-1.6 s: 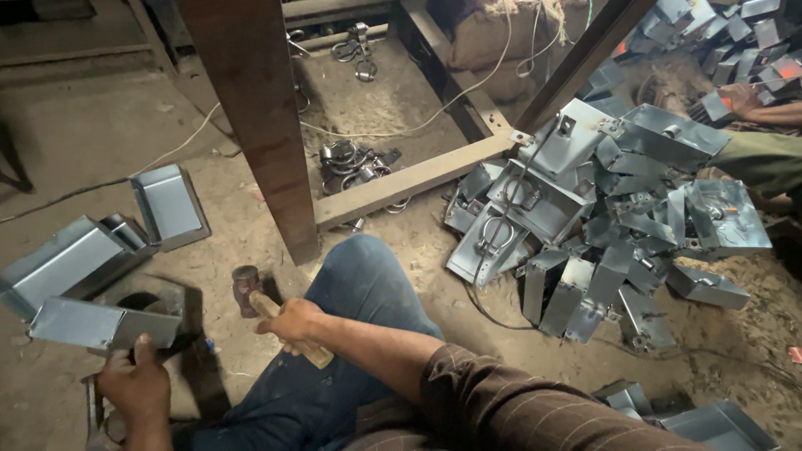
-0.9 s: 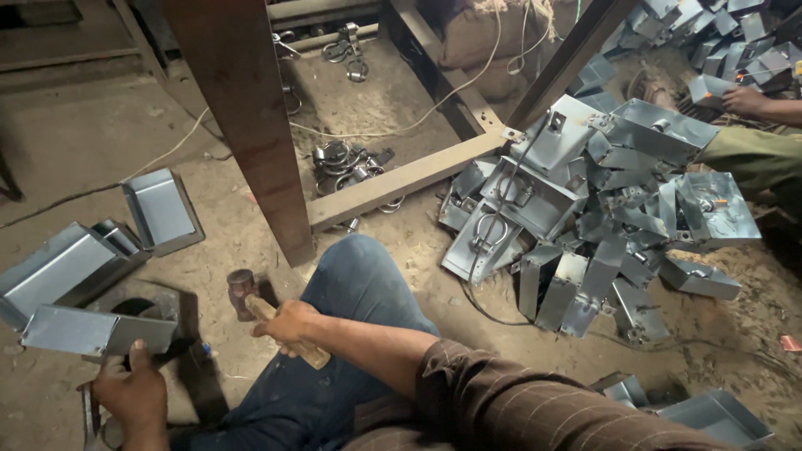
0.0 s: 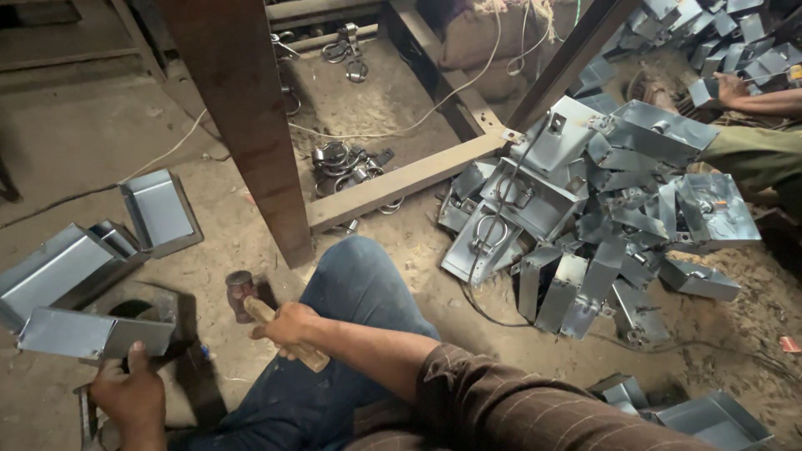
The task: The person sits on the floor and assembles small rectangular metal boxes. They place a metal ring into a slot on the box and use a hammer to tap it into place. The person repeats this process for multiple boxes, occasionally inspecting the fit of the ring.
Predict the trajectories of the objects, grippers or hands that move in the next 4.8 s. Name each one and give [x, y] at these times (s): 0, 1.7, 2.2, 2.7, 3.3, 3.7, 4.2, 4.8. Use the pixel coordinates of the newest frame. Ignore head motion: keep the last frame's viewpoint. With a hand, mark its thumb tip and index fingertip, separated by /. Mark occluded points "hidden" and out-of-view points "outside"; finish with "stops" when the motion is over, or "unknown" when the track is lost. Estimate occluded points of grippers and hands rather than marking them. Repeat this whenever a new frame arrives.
rectangular sheet-metal box: [96, 336] [108, 310] [97, 321] [108, 318] [106, 310] stops
hammer with wooden handle: [262, 313] [271, 302] [265, 309] [266, 307] [219, 286] [129, 271] [115, 223] [131, 299]
left hand: [138, 348]/[139, 348] [155, 324]/[155, 338] [146, 330]/[143, 325] [163, 322]/[158, 343] [161, 310]/[159, 324] [157, 309]/[154, 316] [159, 324]/[156, 326] [162, 329]/[153, 320]
right hand: [250, 335]/[278, 344] [266, 314]/[271, 325] [261, 323]/[280, 327] [260, 323]/[281, 327] [227, 301]/[257, 301] [137, 294]/[170, 296] [117, 273]/[137, 263] [130, 299]/[160, 285]

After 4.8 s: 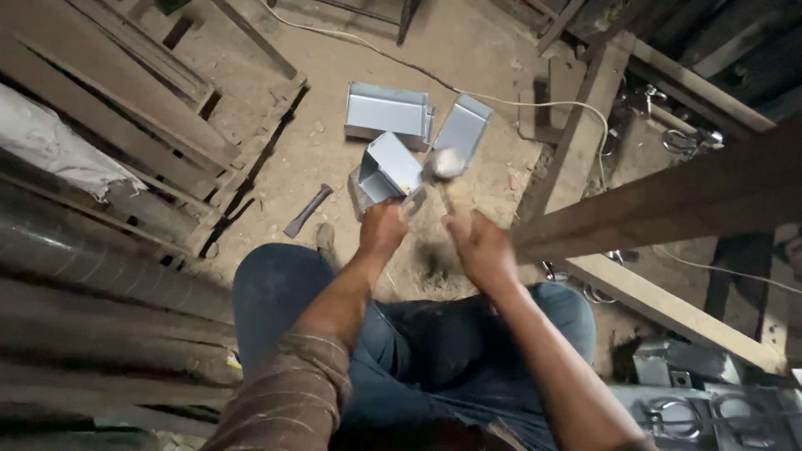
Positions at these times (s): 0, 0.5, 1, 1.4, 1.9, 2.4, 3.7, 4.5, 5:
rectangular sheet-metal box: [391, 168] [396, 173] [397, 176] [397, 173] [396, 170] [370, 158] [369, 172] stops
hammer with wooden handle: [455, 204] [456, 209] [463, 210] [470, 199] [448, 221] [487, 292] [475, 297] stops
left hand: [402, 215]/[402, 203] [407, 213]/[402, 207] [406, 215]/[405, 207] [411, 213]/[405, 208] [411, 214]/[405, 206] [402, 200]/[381, 207] [383, 206]/[375, 205] stops
right hand: [460, 206]/[475, 213] [449, 220]/[462, 237] [455, 219]/[466, 241] [458, 220]/[467, 240] [445, 234]/[464, 237] [469, 299]/[474, 319] [458, 300]/[458, 325] stops

